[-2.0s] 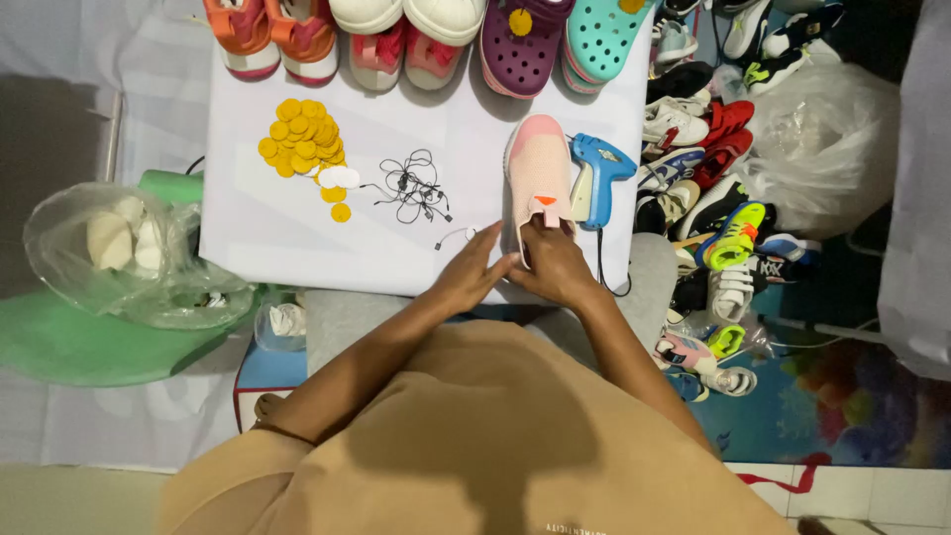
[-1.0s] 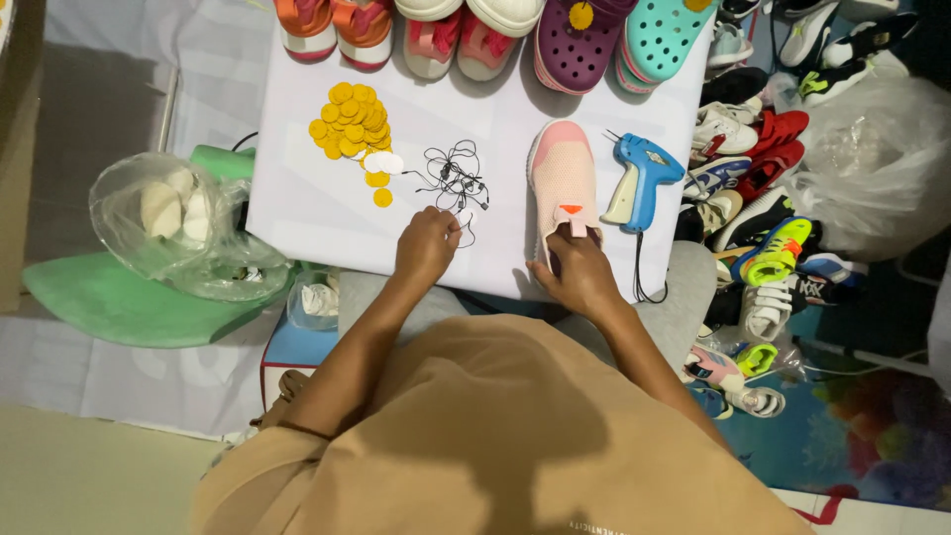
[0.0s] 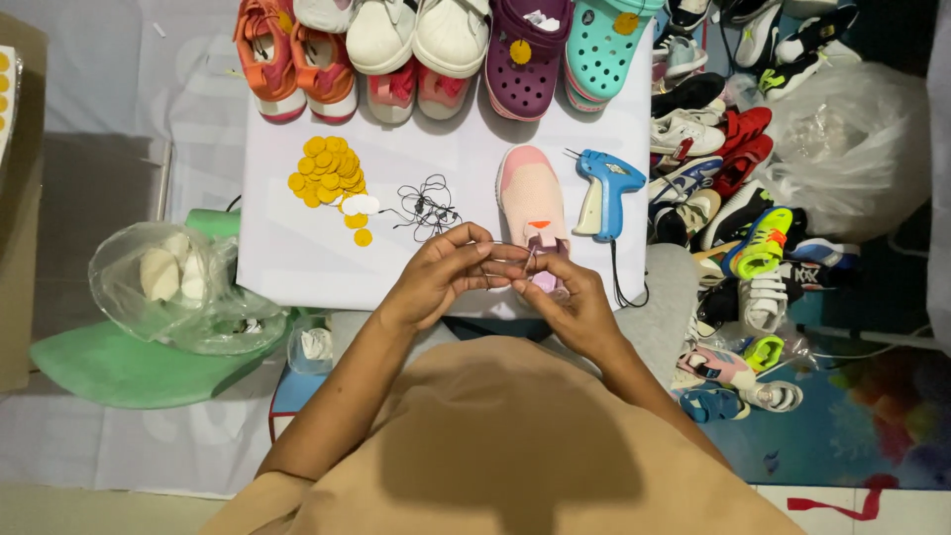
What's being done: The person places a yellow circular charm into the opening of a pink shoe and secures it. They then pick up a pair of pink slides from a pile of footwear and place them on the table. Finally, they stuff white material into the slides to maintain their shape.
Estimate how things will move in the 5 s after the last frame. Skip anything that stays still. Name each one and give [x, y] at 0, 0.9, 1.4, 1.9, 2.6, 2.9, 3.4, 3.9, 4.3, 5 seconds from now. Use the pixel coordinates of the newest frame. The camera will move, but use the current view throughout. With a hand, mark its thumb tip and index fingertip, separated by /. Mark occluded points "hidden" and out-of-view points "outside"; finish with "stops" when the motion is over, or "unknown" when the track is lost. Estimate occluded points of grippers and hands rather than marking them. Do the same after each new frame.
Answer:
yellow round charm on black string: [523, 263] [522, 272] [533, 268] [578, 244] [528, 271] [532, 266] [567, 249] [526, 268] [574, 234] [544, 242]
left hand: [483, 244]/[488, 248] [481, 241]/[486, 243] [489, 246]/[495, 248] [483, 248]/[494, 249] [517, 265]/[532, 264] [494, 250]/[508, 250] [487, 258]/[495, 252] [505, 280]/[515, 270] [503, 274]/[508, 263] [520, 285]/[529, 247]
right hand: [519, 287]/[521, 274] [522, 293]/[523, 246] [557, 281]/[542, 247] [614, 264]/[601, 246] [523, 303]/[515, 287] [548, 285]/[540, 282] [595, 259]/[590, 252] [539, 291]/[521, 260] [590, 238]/[583, 232] [551, 246]/[546, 242]

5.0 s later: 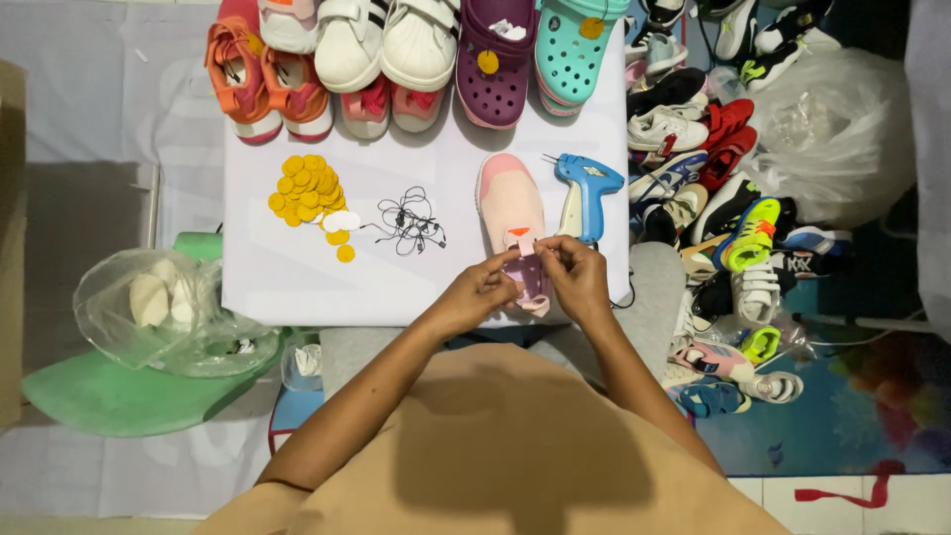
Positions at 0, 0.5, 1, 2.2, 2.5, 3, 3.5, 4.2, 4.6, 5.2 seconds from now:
yellow round charm on black string: [532, 250] [525, 262] hidden hidden [549, 258] [569, 233] [545, 245] [542, 235] [521, 241] [532, 239]
left hand: [510, 293]/[519, 254] [508, 289]/[515, 258] [506, 289]/[515, 270] [506, 279]/[506, 277] [491, 277]/[494, 274] [474, 250]/[474, 251] [502, 269]/[512, 259] [528, 297]/[520, 292] [531, 321]/[529, 315] [535, 319]/[532, 315]
right hand: [540, 252]/[535, 249] [533, 266]/[525, 260] [536, 268]/[525, 264] [527, 274]/[519, 269] [558, 270]/[551, 252] [577, 238]/[567, 206] [553, 247]/[541, 235] [541, 235]/[538, 234] [529, 230]/[529, 218] [545, 257]/[548, 224]

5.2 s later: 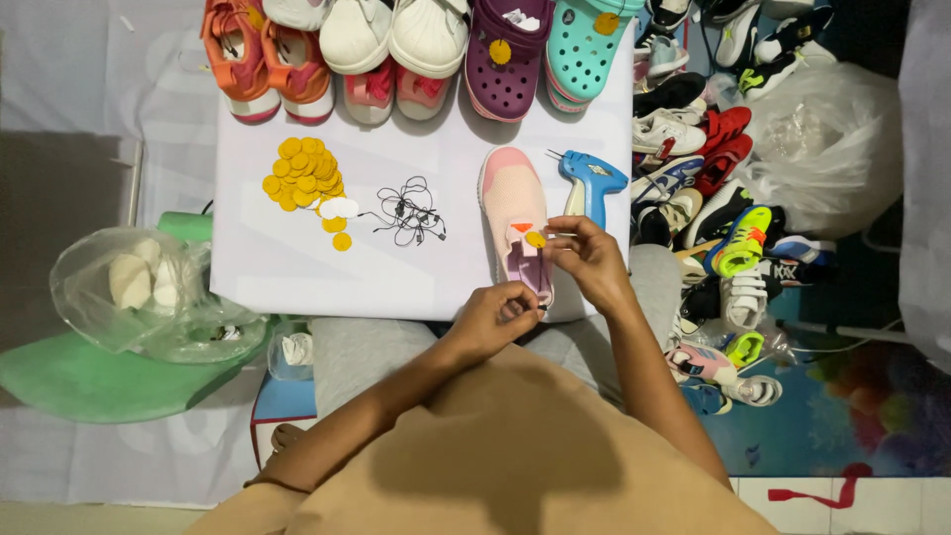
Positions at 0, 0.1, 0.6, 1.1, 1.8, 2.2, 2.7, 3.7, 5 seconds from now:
left hand: [535, 318]/[533, 314] [535, 314]/[533, 307] [535, 307]/[536, 299] [533, 308]/[535, 278] [516, 246]/[511, 245] [527, 305]/[524, 303] [545, 309]/[544, 298] [521, 262]/[515, 247] [523, 285]/[520, 282]
right hand: [547, 257]/[551, 225] [543, 260]/[543, 226] [528, 230]/[524, 230] [542, 209]/[523, 208] [545, 210]/[529, 211] [537, 208]/[522, 206] [511, 225]/[500, 217] [549, 252]/[542, 233] [534, 233]/[535, 233]

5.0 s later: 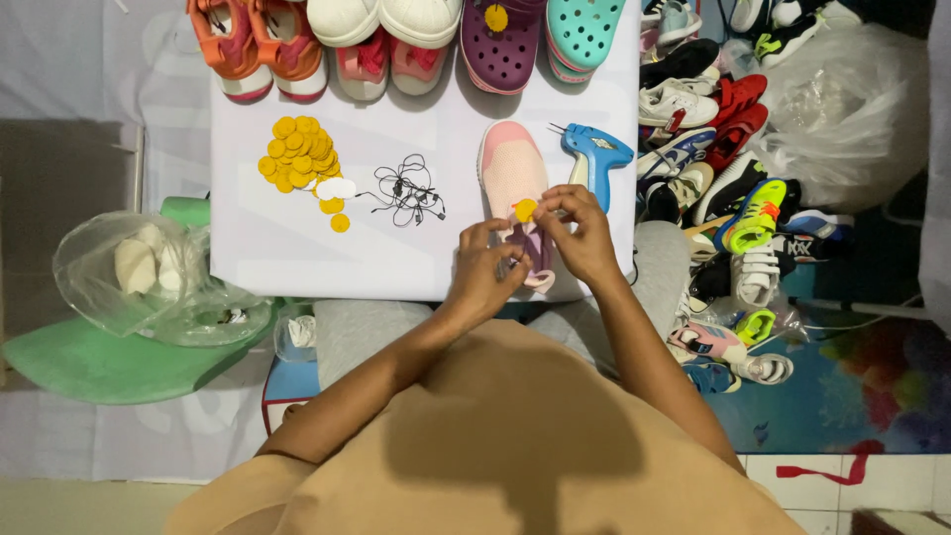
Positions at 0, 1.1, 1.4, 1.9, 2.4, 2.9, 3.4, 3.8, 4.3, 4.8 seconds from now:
left hand: [525, 269]/[522, 266] [508, 268]/[517, 265] [514, 270]/[515, 253] [523, 278]/[515, 258] [528, 275]/[523, 241] [524, 257]/[515, 235] [507, 232]/[508, 223] [501, 228]/[509, 218] [503, 216]/[509, 203] [489, 217]/[494, 204]
right hand: [535, 215]/[536, 214] [533, 218]/[534, 220] [527, 214]/[527, 217] [546, 215]/[546, 208] [541, 227]/[543, 212] [532, 233]/[519, 206] [526, 233]/[525, 217] [530, 228]/[527, 217] [517, 226]/[520, 195] [527, 221]/[532, 197]

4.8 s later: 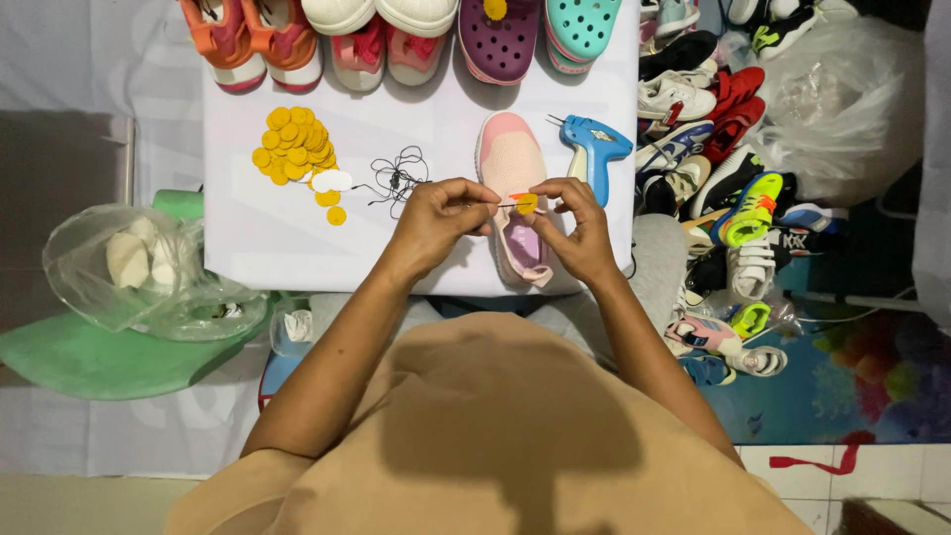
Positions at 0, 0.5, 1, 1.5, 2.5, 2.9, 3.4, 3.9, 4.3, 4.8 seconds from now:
left hand: [489, 212]/[494, 199] [517, 260]/[522, 246] [532, 274]/[538, 260] [522, 266]/[526, 256] [514, 252]/[523, 246] [519, 229]/[513, 218] [524, 252]/[516, 250] [521, 255]/[518, 248] [512, 243]/[515, 214] [496, 249]/[491, 208]
right hand: [527, 216]/[532, 192] [532, 217]/[527, 196] [530, 222]/[532, 204] [522, 229]/[548, 208] [549, 213]/[547, 214] [540, 212]/[538, 210] [542, 213]/[540, 212] [540, 222]/[532, 217] [554, 223]/[548, 213] [548, 250]/[548, 231]

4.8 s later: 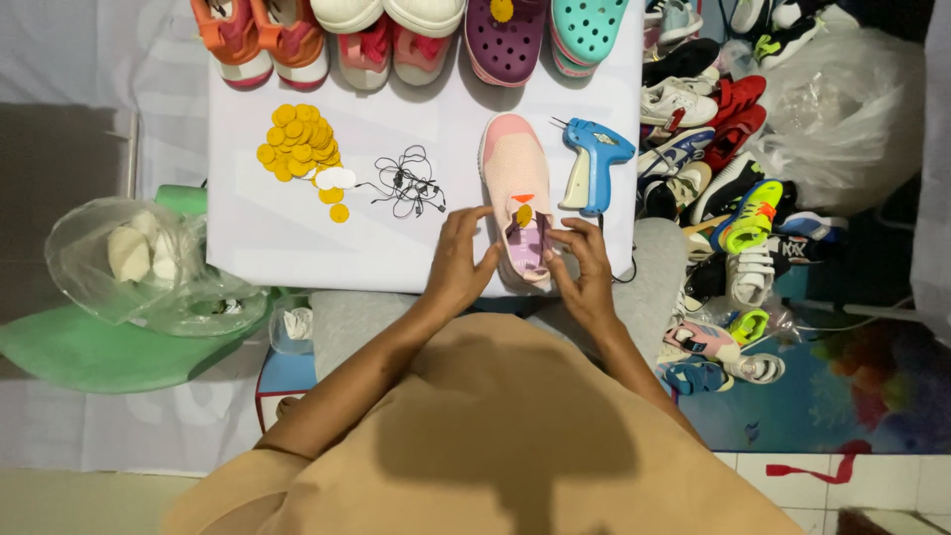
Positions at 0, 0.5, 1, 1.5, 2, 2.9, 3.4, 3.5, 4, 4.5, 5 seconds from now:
pink slip-on shoe: [517, 193] [512, 194] [502, 201] [507, 206] [507, 208] [513, 212] [496, 209] [487, 219] [460, 225] [459, 229] [475, 236]
yellow round charm on black string: [523, 215] [519, 216] [486, 222] [508, 224] [513, 226] [512, 231] [517, 235] [492, 243] hidden hidden hidden
left hand: [496, 250]/[492, 209] [507, 257]/[482, 226] [483, 263]/[471, 224] [496, 266]/[477, 229] [508, 308]/[497, 275] [504, 304]/[501, 271] [450, 223]/[475, 213] [448, 222]/[488, 217] [421, 223]/[473, 214] [425, 225]/[472, 214] [451, 225]/[496, 212]
right hand: [548, 252]/[548, 233] [537, 261]/[528, 247] [510, 290]/[511, 266] [519, 276]/[542, 229] [526, 270]/[543, 235] [516, 266]/[543, 227] [546, 272]/[542, 220] [527, 277]/[527, 225] [505, 296]/[493, 264] [496, 296]/[493, 265] [515, 265]/[528, 262]

